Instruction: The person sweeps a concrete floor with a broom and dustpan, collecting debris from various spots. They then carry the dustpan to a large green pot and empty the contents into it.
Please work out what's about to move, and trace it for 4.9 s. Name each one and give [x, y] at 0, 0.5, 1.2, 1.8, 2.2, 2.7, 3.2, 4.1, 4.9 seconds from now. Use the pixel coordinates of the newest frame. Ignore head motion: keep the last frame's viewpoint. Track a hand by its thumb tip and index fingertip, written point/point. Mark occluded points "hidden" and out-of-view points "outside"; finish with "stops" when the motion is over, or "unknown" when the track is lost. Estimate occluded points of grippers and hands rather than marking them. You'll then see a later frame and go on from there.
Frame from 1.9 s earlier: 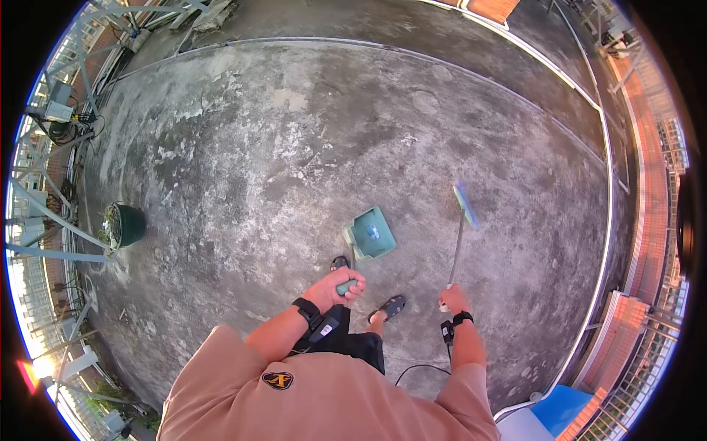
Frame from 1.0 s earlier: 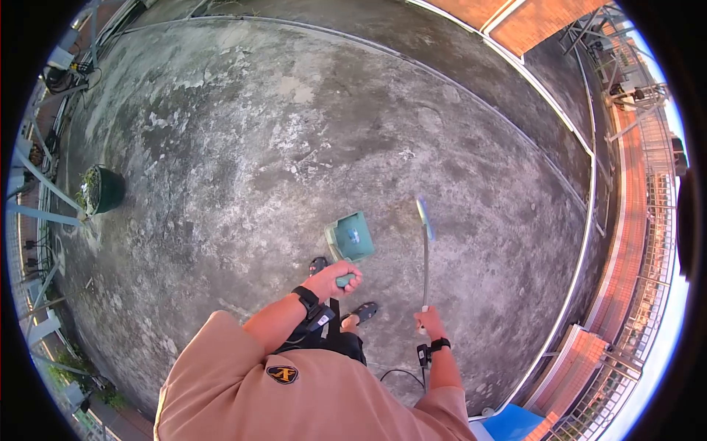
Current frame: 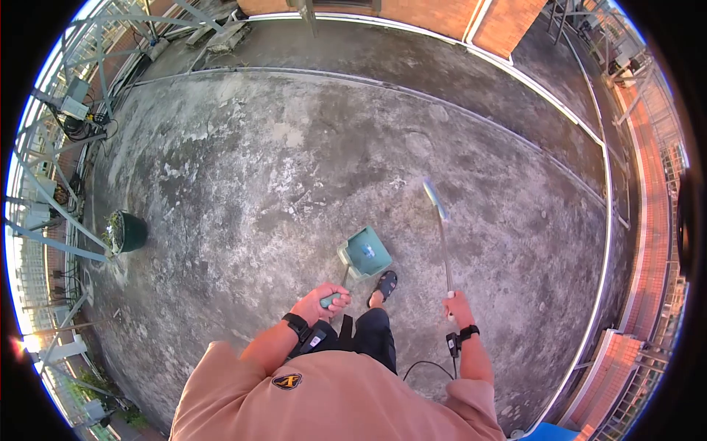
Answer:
green long-handled dustpan: [366, 252] [397, 226] [370, 213] [377, 217] [438, 249] [490, 290] [495, 288] [495, 264] [515, 299]
blue-bristled broom with metal handle: [435, 201] [415, 215] [449, 193] [390, 222] [483, 268] [510, 324] [489, 292] [482, 273] [517, 336]
left hand: [345, 291]/[342, 296] [372, 259]/[371, 264] [354, 246]/[351, 250] [362, 242]/[358, 246] [403, 276]/[397, 275] [458, 304]/[455, 303] [470, 295]/[468, 293] [479, 287]/[476, 286] [492, 308]/[491, 305]
right hand: [444, 301]/[448, 302] [425, 332]/[430, 325] [439, 283]/[443, 285] [382, 351]/[387, 349] [429, 361]/[432, 362] [449, 357]/[449, 358] [418, 371]/[418, 373] [411, 344]/[415, 343] [468, 364]/[474, 363]

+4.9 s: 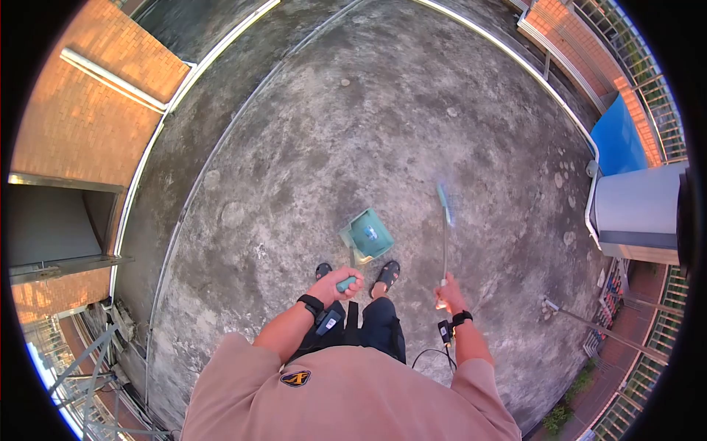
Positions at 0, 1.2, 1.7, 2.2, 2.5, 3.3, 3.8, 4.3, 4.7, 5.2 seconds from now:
green long-handled dustpan: [368, 235] [396, 195] [379, 183] [373, 181] [376, 178] [446, 153] [450, 147] [463, 151] [474, 165] [528, 187]
blue-bristled broom with metal handle: [445, 205] [422, 191] [432, 163] [397, 190] [399, 186] [463, 139] [463, 144] [507, 192] [474, 166] [548, 224]
left hand: [358, 277]/[353, 280] [393, 231]/[388, 233] [389, 220]/[384, 222] [390, 218]/[385, 221] [381, 214]/[377, 215] [436, 187]/[432, 188] [437, 184]/[434, 185] [448, 185]/[444, 183] [454, 179]/[450, 175] [502, 190]/[502, 189]
right hand: [436, 292]/[447, 273] [420, 305]/[429, 283] [450, 274]/[459, 258] [415, 312]/[421, 290] [431, 311]/[441, 295] [476, 238]/[478, 228] [495, 256]/[493, 251] [473, 252]/[475, 256] [455, 275]/[457, 277] [507, 282]/[509, 284]

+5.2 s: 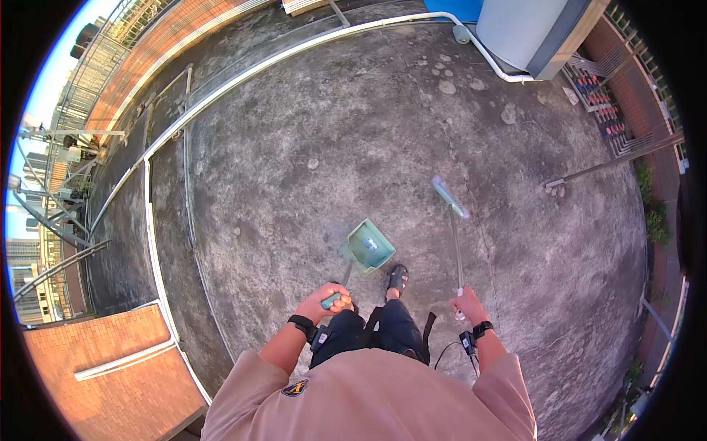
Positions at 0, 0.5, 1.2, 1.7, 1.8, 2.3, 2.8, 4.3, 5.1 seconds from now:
green long-handled dustpan: [369, 245] [360, 235] [307, 202] [314, 178] [312, 179] [294, 198] [286, 206] [267, 242] [243, 285]
blue-bristled broom with metal handle: [450, 197] [365, 228] [340, 129] [350, 113] [351, 136] [315, 176] [307, 141] [276, 205] [265, 256]
left hand: [343, 289]/[339, 296] [346, 270]/[342, 273] [306, 244]/[302, 249] [317, 222]/[314, 227] [315, 221]/[312, 226] [307, 227]/[306, 232] [310, 225]/[312, 229] [294, 247]/[295, 252] [252, 262]/[253, 265]
right hand: [451, 300]/[458, 296] [391, 341]/[394, 340] [393, 204]/[397, 201] [396, 184]/[401, 178] [411, 215]/[413, 205] [408, 220]/[409, 214] [380, 182]/[379, 174] [379, 213]/[379, 205] [345, 242]/[345, 238]

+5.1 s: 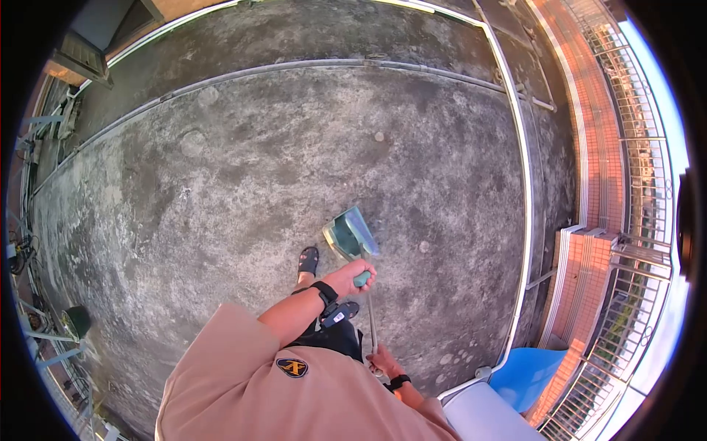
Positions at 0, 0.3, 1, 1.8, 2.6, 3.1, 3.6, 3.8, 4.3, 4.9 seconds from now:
green long-handled dustpan: [344, 236] [346, 237] [372, 237] [329, 238] [284, 252] [299, 229] [296, 236] [291, 241] [272, 257] [268, 261]
blue-bristled broom with metal handle: [361, 233] [372, 221] [399, 191] [379, 144] [309, 203] [326, 128] [298, 210] [291, 171] [297, 173] [261, 193]
left hand: [374, 272]/[371, 273] [376, 270]/[371, 273] [360, 285]/[361, 287] [335, 285]/[336, 290] [311, 265]/[312, 268] [314, 269]/[315, 277] [316, 268]/[316, 276] [314, 267]/[313, 273] [314, 264]/[315, 267] [312, 256]/[311, 259]
right hand: [370, 357]/[373, 357] [407, 342]/[411, 342] [419, 305]/[423, 298] [419, 237]/[423, 232] [414, 287]/[417, 283] [384, 205]/[386, 203] [430, 254]/[431, 249] [413, 226]/[416, 222] [381, 246]/[378, 221] [394, 251]/[385, 224]

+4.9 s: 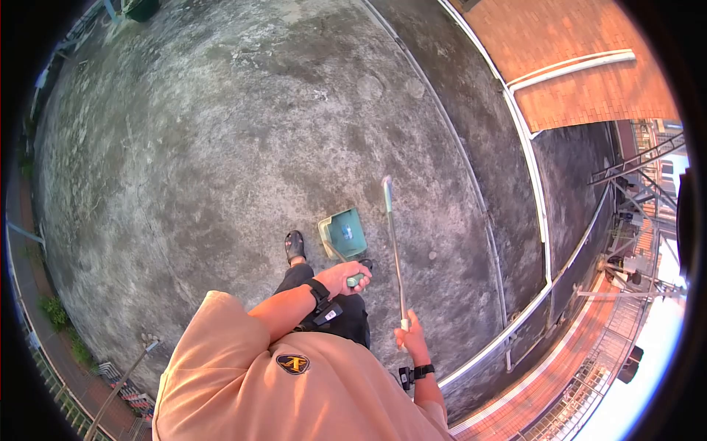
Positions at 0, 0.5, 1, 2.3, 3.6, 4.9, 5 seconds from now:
green long-handled dustpan: [342, 235] [370, 228] [356, 230] [342, 225] [296, 159] [259, 160] [256, 161]
blue-bristled broom with metal handle: [388, 197] [436, 168] [363, 217] [373, 184] [359, 81] [316, 126] [289, 150]
left hand: [371, 275]/[367, 275] [359, 273]/[354, 278] [364, 257]/[359, 261] [361, 260]/[358, 265] [311, 209]/[305, 215] [300, 178]/[298, 181] [296, 179]/[295, 182]
right hand: [397, 331]/[409, 312] [437, 256]/[443, 239] [411, 335]/[412, 316] [444, 286]/[444, 267] [410, 152]/[414, 148] [377, 221]/[382, 216] [377, 239]/[381, 235]

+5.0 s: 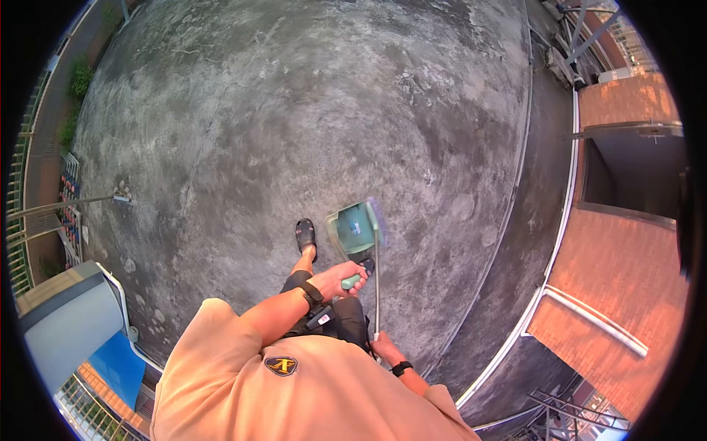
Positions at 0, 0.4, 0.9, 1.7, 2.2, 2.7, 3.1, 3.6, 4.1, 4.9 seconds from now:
green long-handled dustpan: [353, 228] [349, 236] [346, 230] [311, 189] [302, 185] [311, 186] [327, 183] [306, 180] [294, 179] [260, 162]
blue-bristled broom with metal handle: [376, 222] [404, 200] [376, 221] [419, 158] [318, 193] [399, 130] [338, 177] [369, 133] [314, 156] [315, 147]
left hand: [366, 275]/[364, 277] [355, 276]/[352, 278] [359, 282]/[355, 284] [325, 238]/[319, 238] [315, 226]/[307, 228] [309, 228]/[304, 229] [310, 229]/[305, 232] [312, 226]/[307, 227] [309, 220]/[305, 223] [273, 197]/[268, 203]
right hand: [368, 342]/[372, 342] [409, 334]/[415, 334] [377, 343]/[382, 340] [406, 252]/[412, 248] [365, 323]/[371, 320] [424, 228]/[431, 226] [401, 294]/[404, 288] [407, 258]/[413, 254] [365, 287]/[371, 283] [362, 269]/[369, 261]

